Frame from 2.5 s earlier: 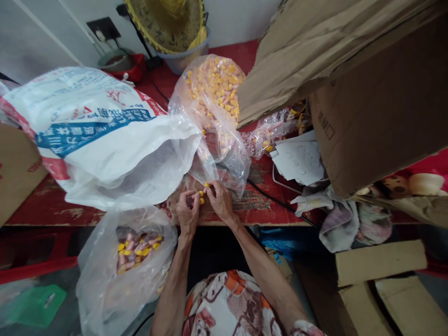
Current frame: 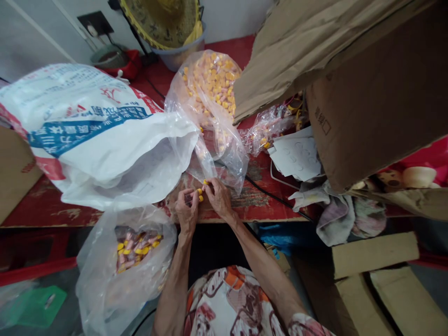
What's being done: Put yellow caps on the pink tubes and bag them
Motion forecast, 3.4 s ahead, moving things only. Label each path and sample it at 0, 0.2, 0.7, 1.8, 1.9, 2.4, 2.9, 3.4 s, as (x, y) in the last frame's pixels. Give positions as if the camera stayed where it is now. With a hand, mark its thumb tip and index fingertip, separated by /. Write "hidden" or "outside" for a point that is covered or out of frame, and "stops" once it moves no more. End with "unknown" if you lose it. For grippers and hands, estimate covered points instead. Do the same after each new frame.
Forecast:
right hand: (206, 183)/(203, 184) (206, 183)/(203, 183) (208, 183)/(205, 183) (211, 185)/(213, 187) (209, 187)/(210, 189) stops

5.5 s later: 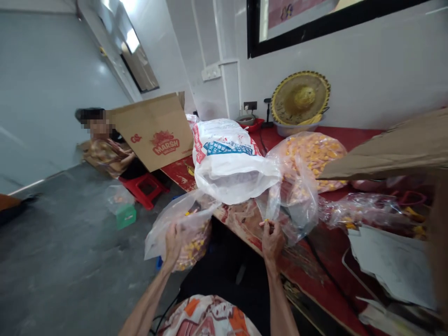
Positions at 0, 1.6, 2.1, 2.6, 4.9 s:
translucent plastic bag of capped tubes: (182, 229) (176, 222) (175, 217) (176, 213) (183, 222)
left hand: (178, 220)/(179, 226) (170, 239)/(175, 240) (156, 246)/(153, 230) (161, 256)/(169, 243) (213, 229)/(221, 230)

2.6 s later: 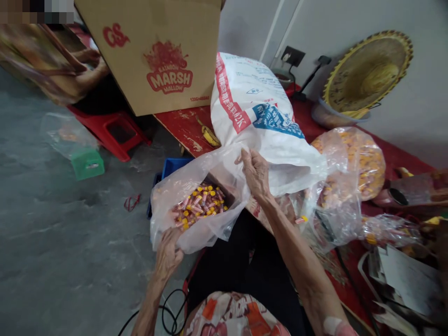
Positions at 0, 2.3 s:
translucent plastic bag of capped tubes: (200, 201) (213, 215)
left hand: (176, 247)/(184, 230) (292, 254)/(298, 254)
right hand: (245, 144)/(239, 162) (318, 231)/(315, 222)

